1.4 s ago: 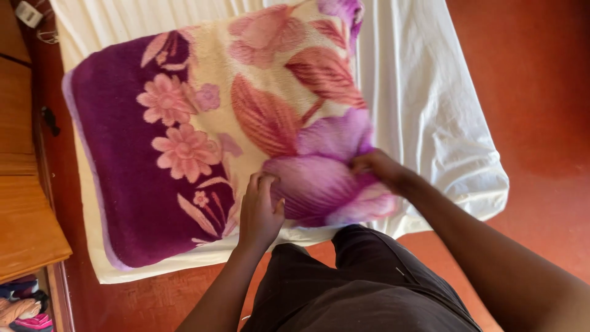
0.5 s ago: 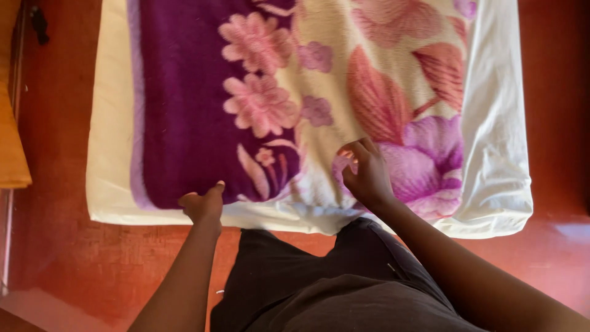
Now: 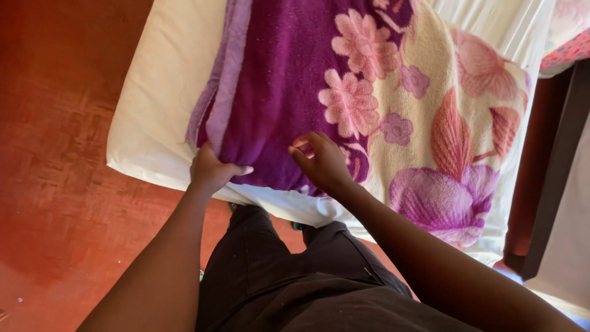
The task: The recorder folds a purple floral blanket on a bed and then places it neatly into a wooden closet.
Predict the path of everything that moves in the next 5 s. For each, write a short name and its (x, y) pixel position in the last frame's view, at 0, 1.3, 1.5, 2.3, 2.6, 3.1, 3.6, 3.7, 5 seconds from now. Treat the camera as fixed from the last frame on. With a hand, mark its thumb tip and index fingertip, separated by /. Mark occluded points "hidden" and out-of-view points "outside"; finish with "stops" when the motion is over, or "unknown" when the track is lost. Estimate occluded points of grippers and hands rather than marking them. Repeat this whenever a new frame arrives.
purple floral blanket: (360, 111) (354, 78) (358, 81) (354, 83) (360, 90) (367, 106) stops
left hand: (253, 168)/(218, 142) (228, 125)/(213, 107) (227, 125)/(204, 97) (237, 123)/(238, 128) (218, 127)/(222, 127) (204, 144)/(200, 153) (298, 162)/(295, 146) (317, 171)/(310, 155) (369, 154)/(351, 159)
right hand: (293, 151)/(297, 145) (251, 109)/(283, 73) (261, 103)/(283, 87) (224, 101)/(247, 90) (246, 113)/(255, 91) (287, 135)/(284, 121) (413, 196)/(401, 201) (430, 202)/(410, 212) (430, 152)/(415, 154)

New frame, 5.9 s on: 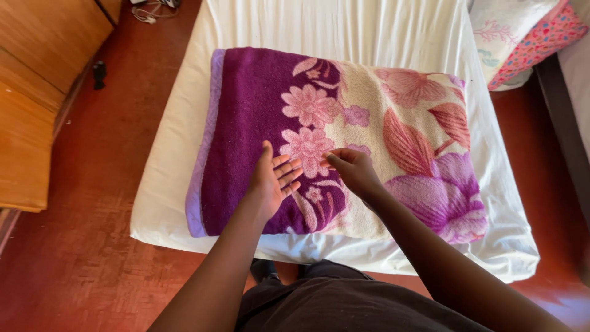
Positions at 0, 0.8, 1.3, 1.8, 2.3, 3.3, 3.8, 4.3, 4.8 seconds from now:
purple floral blanket: (336, 148) (336, 148) (336, 148) (329, 138) (327, 125) (350, 132) (402, 145) (399, 131) (408, 137)
left hand: (264, 144)/(288, 157) (283, 168)/(268, 164) (214, 188)/(190, 180) (215, 192)/(202, 206) (230, 183)/(223, 166) (317, 105)/(295, 106) (512, 173)/(511, 137) (453, 187)/(462, 171) (486, 140)/(484, 137)
right hand: (328, 155)/(325, 161) (311, 157)/(306, 157) (257, 154)/(256, 154) (215, 165)/(222, 167) (203, 152)/(248, 145) (368, 155)/(367, 124) (491, 211)/(497, 198) (480, 146)/(500, 144) (519, 126)/(515, 132)

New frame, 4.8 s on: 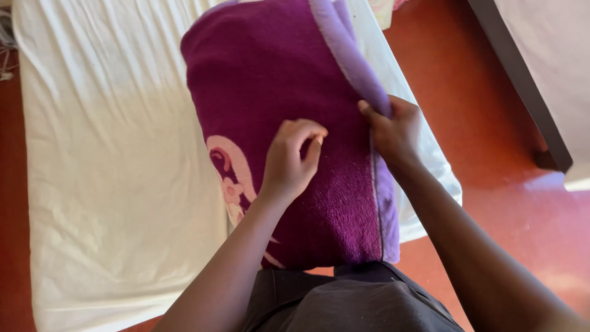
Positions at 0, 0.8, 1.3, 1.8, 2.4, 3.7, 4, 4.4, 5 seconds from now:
purple floral blanket: (290, 134) (308, 132) stops
left hand: (326, 144)/(327, 136) (342, 141)/(324, 101) (342, 167)/(311, 121) (337, 169)/(297, 123) (330, 207)/(268, 202) outside outside outside outside
right hand: (363, 107)/(366, 110) (349, 121)/(365, 78) (343, 125)/(358, 88) (358, 122)/(374, 86) (390, 181)/(381, 150) outside outside outside outside

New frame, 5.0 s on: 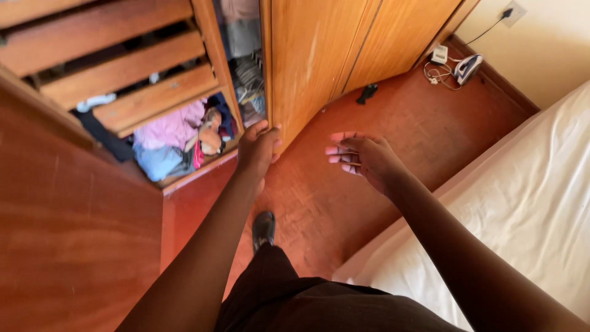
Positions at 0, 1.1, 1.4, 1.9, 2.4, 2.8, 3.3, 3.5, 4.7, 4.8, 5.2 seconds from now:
light wooden closet door: (309, 60) (367, 40) (396, 126) (396, 126) (396, 126) (396, 126) (396, 126) (396, 126) hidden hidden hidden
left hand: (277, 129)/(271, 123) (387, 119)/(371, 93) (439, 230)/(441, 228) outside outside outside outside outside outside outside outside
right hand: (345, 140)/(336, 139) (444, 185)/(435, 178) outside outside outside outside outside outside outside outside outside

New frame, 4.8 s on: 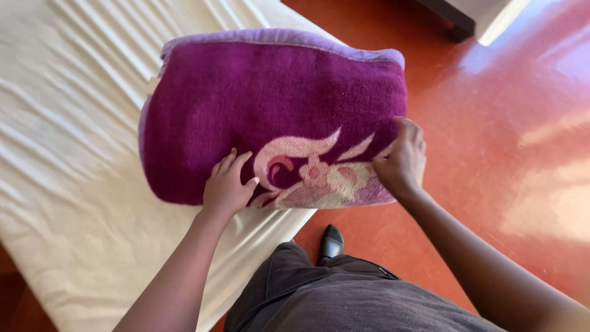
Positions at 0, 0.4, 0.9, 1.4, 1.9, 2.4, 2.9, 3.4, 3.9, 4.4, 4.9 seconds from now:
purple floral blanket: (275, 122) (270, 125) (269, 121) (269, 121) (267, 120) (287, 126) (289, 132) (286, 112) (267, 131) (262, 131) (258, 139)
left hand: (256, 180)/(246, 151) (247, 183)/(242, 155) (247, 164)/(236, 141) (255, 136)/(231, 105) (203, 93)/(165, 91) (226, 110)/(186, 103) (233, 115)/(187, 108) (217, 96)/(181, 92) (206, 121)/(193, 111) (191, 112)/(176, 110) (186, 117)/(179, 133)
right hand: (379, 158)/(397, 121) (330, 148)/(339, 119) (311, 132)/(336, 121) (319, 117)/(340, 118) (333, 105)/(374, 110) (375, 115)/(390, 135) (372, 120)/(393, 137) (349, 98)/(386, 93) (345, 115)/(378, 124) (339, 114)/(370, 121) (338, 114)/(366, 124)

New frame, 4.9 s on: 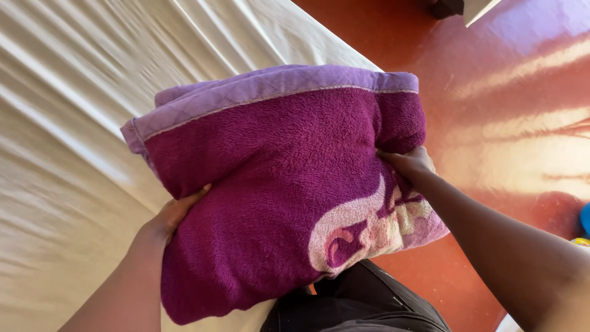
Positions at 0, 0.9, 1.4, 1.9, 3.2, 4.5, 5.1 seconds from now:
purple floral blanket: (286, 184) (279, 184) outside outside outside outside outside
left hand: (211, 186)/(198, 193) (199, 194)/(188, 199) outside outside outside outside outside
right hand: (379, 153)/(407, 157) (379, 152)/(381, 163) (247, 277)/(235, 257) outside outside outside outside

